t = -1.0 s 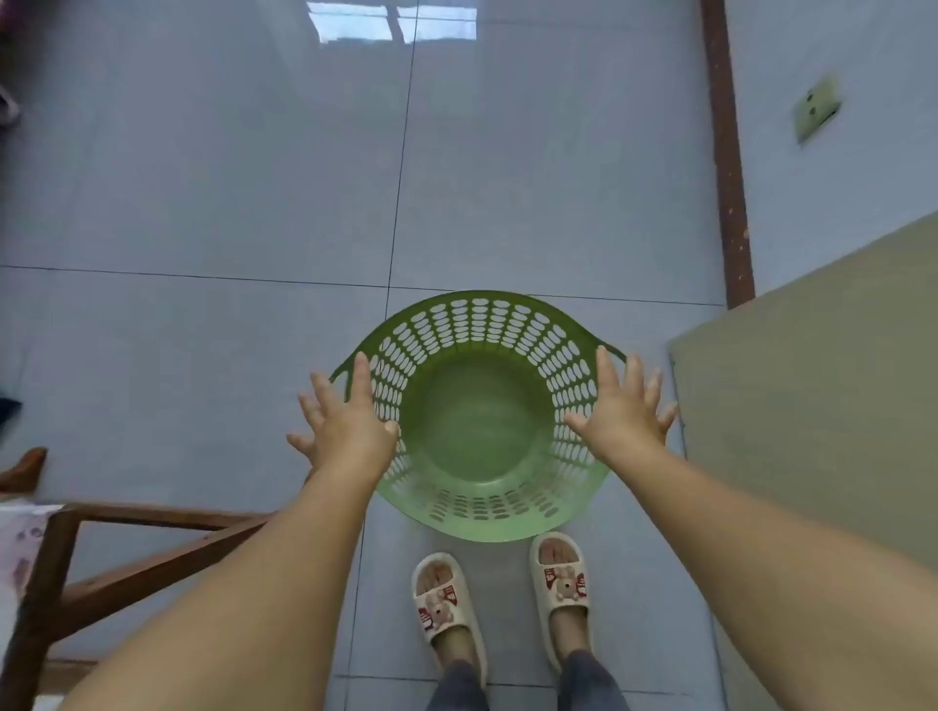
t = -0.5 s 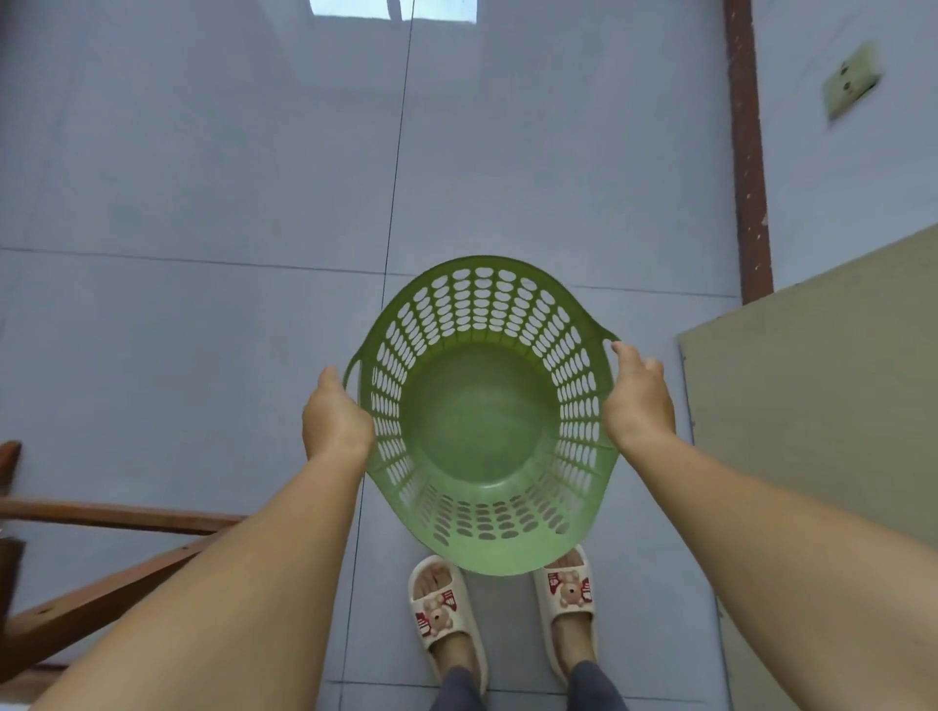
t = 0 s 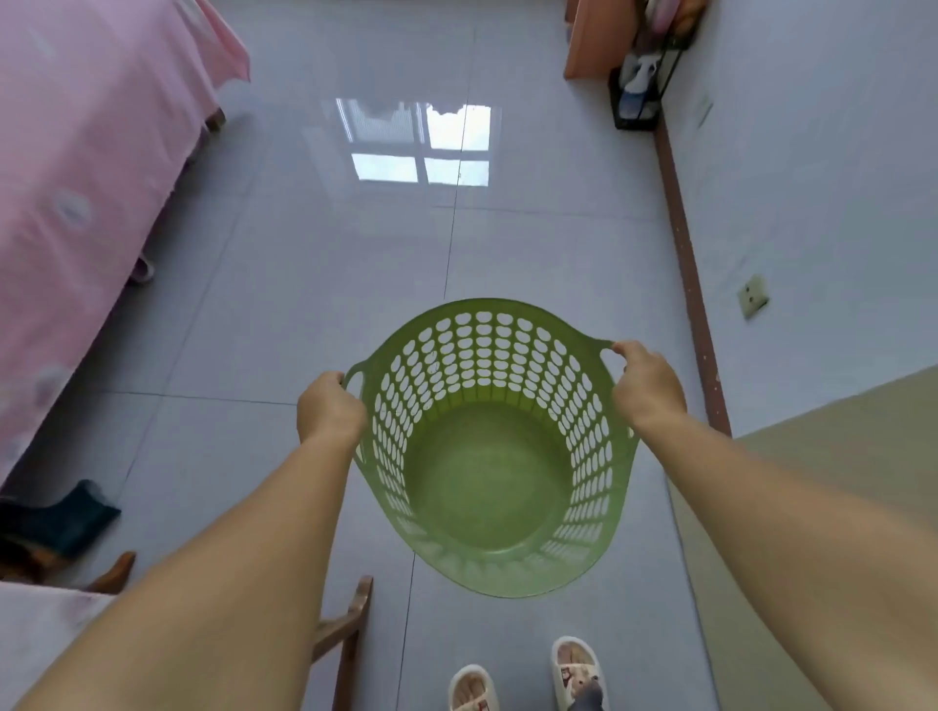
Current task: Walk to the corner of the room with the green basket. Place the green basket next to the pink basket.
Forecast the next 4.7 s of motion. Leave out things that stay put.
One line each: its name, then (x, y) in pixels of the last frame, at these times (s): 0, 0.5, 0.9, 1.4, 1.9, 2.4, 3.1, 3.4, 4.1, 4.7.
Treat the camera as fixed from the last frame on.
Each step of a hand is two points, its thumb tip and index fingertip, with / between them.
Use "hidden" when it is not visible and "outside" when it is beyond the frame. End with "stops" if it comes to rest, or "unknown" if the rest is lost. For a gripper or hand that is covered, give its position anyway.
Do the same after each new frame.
green plastic basket: (490, 447) (444, 139) outside outside outside outside outside outside outside outside
left hand: (339, 395)/(347, 383) (269, 74)/(288, 73) outside outside outside outside unknown
right hand: (635, 379)/(618, 341) (574, 47)/(558, 39) outside outside outside outside outside outside outside outside

